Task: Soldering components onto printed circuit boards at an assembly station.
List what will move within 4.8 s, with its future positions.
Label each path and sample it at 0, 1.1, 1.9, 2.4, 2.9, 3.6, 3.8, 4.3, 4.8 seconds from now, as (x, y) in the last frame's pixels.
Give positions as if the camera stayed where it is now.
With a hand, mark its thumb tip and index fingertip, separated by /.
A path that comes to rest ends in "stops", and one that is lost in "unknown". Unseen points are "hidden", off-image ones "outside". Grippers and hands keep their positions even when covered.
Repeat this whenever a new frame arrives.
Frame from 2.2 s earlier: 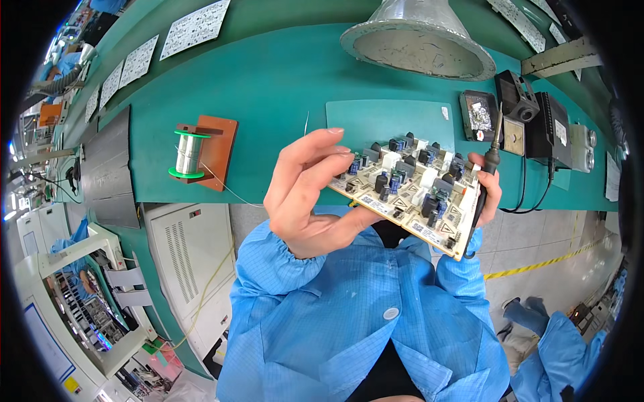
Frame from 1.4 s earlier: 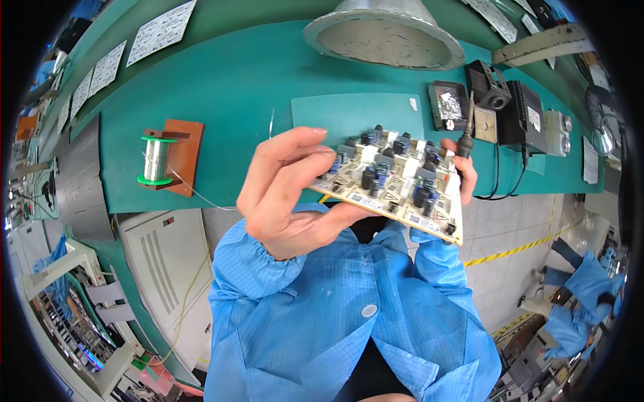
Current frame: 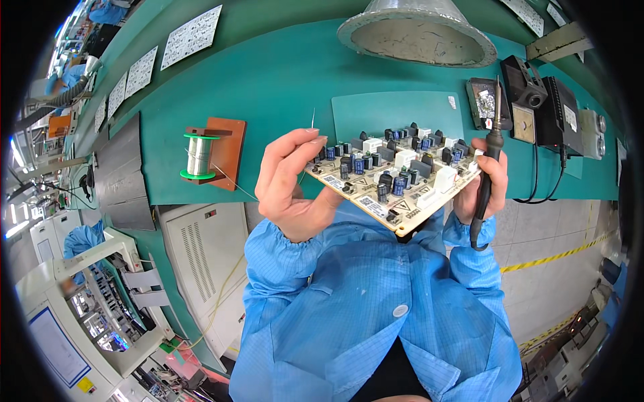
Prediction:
white printed circuit board panel: (394, 176) (404, 172) (413, 148) (400, 157) (390, 150) stops
black-handled soldering iron: (493, 147) (494, 145) (486, 166) (459, 146) (455, 128) (432, 105) (432, 104) (437, 106) (428, 134)
thin silver solder wire: (241, 189) (241, 189) (241, 189) (249, 207) (256, 187) (266, 182) stops
left hand: (347, 170)/(317, 141) (366, 182)/(346, 162) (334, 108)/(319, 98) (391, 181)/(388, 181) (370, 168)/(370, 169) (363, 130)/(359, 132) stops
right hand: (474, 173)/(482, 154) (461, 163)/(481, 156) (468, 161)/(481, 147) (444, 178)/(452, 158) (454, 164)/(456, 136) (445, 106)/(433, 102) (446, 102)/(434, 100) (451, 106)/(439, 103) (437, 138)/(432, 130)

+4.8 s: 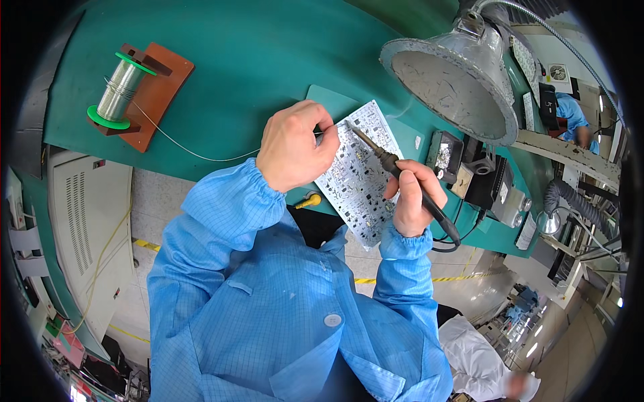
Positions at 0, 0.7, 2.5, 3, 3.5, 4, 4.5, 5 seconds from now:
white printed circuit board panel: (362, 176) (362, 176) (360, 179) (364, 178) (363, 178) (364, 179) (365, 180) (391, 190)
black-handled soldering iron: (394, 166) (395, 171) (389, 182) (437, 202) (408, 193) (388, 182) (407, 197) (445, 210)
thin silver solder wire: (194, 155) (190, 152) (175, 133) stops
left hand: (330, 130)/(325, 131) (330, 127)/(325, 129) (345, 137)/(351, 129) stops
right hand: (404, 174)/(399, 163) (405, 184)/(401, 172) (386, 208)/(388, 192) (423, 219)/(435, 202) (412, 211)/(417, 189) (393, 199)/(396, 181) (413, 215)/(415, 196) (437, 215)/(449, 200)

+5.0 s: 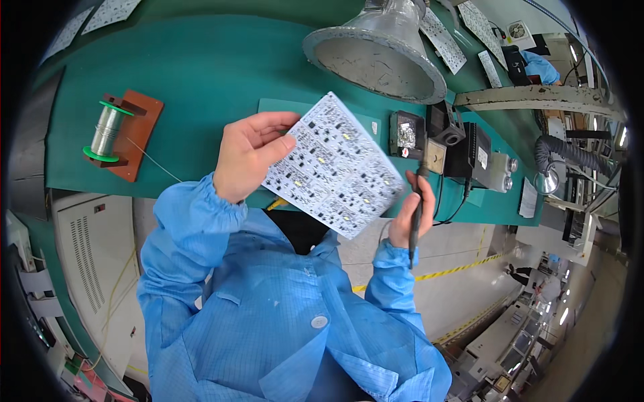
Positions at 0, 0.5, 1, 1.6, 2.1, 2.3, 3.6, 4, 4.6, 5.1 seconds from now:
white printed circuit board panel: (332, 166) (371, 202) (377, 200) (356, 170) (358, 195) (355, 191) (367, 204) (372, 220) (393, 234) (172, 72)
black-handled soldering iron: (420, 186) (434, 184) (444, 192) (423, 177) (412, 182) (420, 179) (432, 213) (433, 213) (425, 180) (418, 202)
left hand: (291, 140)/(298, 119) (315, 209)/(346, 189) (324, 206)/(332, 143) (282, 196)/(277, 198) (245, 159)/(237, 103) (216, 151)/(238, 107) (201, 125)/(237, 96) (202, 156)/(219, 114) (269, 282)/(294, 185) (115, 1)/(115, 12)
right hand: (411, 193)/(422, 176) (397, 196)/(417, 187) (404, 196)/(427, 197) (391, 179)/(412, 185) (375, 185)/(396, 189) (381, 185)/(404, 187) (386, 221)/(409, 219) (387, 224)/(420, 210) (385, 194)/(409, 191) (394, 217)/(411, 202)

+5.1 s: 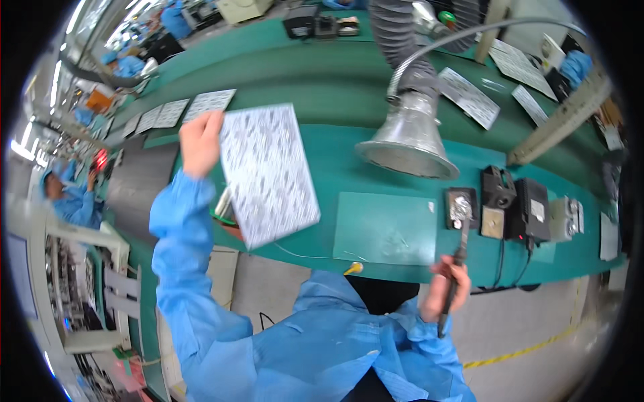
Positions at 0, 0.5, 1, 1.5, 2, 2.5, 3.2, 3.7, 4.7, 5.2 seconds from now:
white printed circuit board panel: (268, 173) (308, 86) (301, 90) (301, 90) (301, 90) hidden hidden hidden hidden hidden
white printed circuit board panel: (469, 97) (469, 97) (467, 92) (473, 94) (524, 301) (428, 241) (369, 227) (364, 227) (385, 231) (386, 233)
black-handled soldering iron: (458, 263) (506, 264) (480, 114) (500, 98) (597, 324) (445, 306) (405, 245) (414, 244) (439, 237) (438, 234)
thin silver solder wire: (307, 256) (307, 256) (307, 256) (307, 256) (307, 256) (307, 256) (284, 263) (272, 255) (259, 258) (256, 250)
left hand: (217, 116)/(219, 122) (295, 103)/(276, 103) (300, 104)/(276, 101) (292, 102)/(269, 99) (469, 287)/(492, 247) (384, 270)/(377, 253) (353, 296)/(350, 290) (343, 275)/(339, 276) (325, 249)/(324, 249) (323, 232)/(324, 230)
right hand: (437, 278)/(452, 264) (505, 256)/(509, 244) (477, 124)/(473, 108) (499, 103)/(498, 87) (568, 325)/(574, 335) (424, 305)/(452, 274) (399, 271)/(392, 259) (398, 271)/(409, 254) (420, 255)/(434, 237) (422, 254)/(435, 236)

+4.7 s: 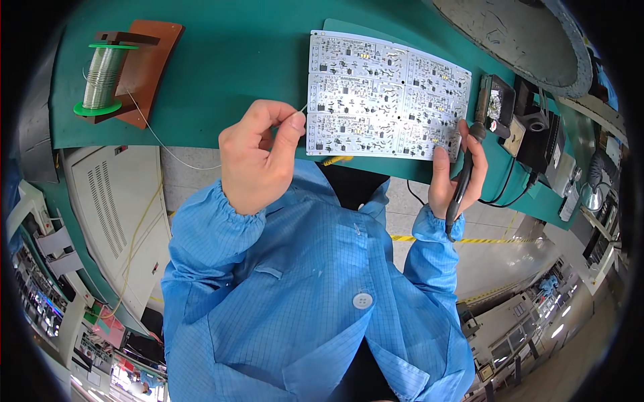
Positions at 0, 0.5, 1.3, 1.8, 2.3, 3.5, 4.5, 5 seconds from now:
black-handled soldering iron: (475, 139) (479, 138) (387, 134) (381, 135) (464, 152) (451, 96) (409, 69) (406, 71)
thin silver solder wire: (176, 158) (168, 145) (165, 137) (164, 135) (166, 138) (195, 101) (162, 117) (159, 118)
left hand: (298, 121)/(295, 122) (296, 90)/(298, 86) (309, 103)/(303, 106) (311, 102)/(305, 105) (302, 105)/(301, 107) (364, 62)/(368, 61) (309, 57)/(306, 53) (308, 58)/(305, 57)
right hand: (440, 150)/(469, 136) (449, 153)/(474, 138) (387, 156)/(392, 139) (379, 158)/(385, 141) (461, 183)/(469, 150) (467, 115)/(457, 95) (428, 91)/(416, 68) (427, 92)/(415, 71)

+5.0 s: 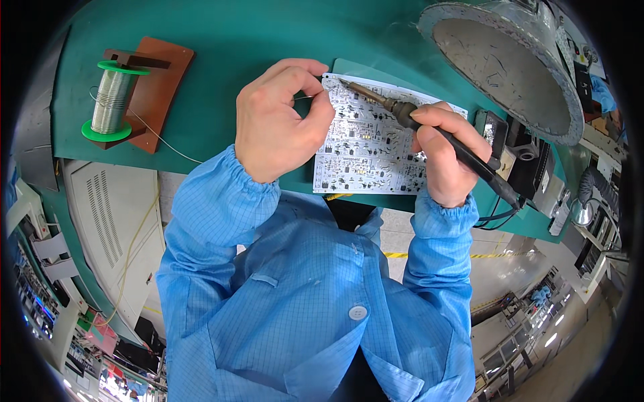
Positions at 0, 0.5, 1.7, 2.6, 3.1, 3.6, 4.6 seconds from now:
black-handled soldering iron: (409, 116) (488, 197) (467, 188) (449, 182) (443, 176) (490, 194) (483, 163)
thin silver solder wire: (173, 149) (183, 171) (245, 163) (249, 131) (243, 133) (223, 136) (279, 89)
left hand: (318, 97)/(315, 96) (300, 137)/(296, 133) (368, 184)/(378, 181) (382, 137)/(390, 137) (382, 137)/(386, 138) (339, 139)/(346, 131) (433, 125)/(435, 123)
right hand: (426, 137)/(417, 115) (488, 198)/(497, 182) (454, 210)/(465, 187) (450, 201)/(453, 182) (443, 191)/(449, 180) (480, 214)/(487, 193) (490, 177)/(488, 161)

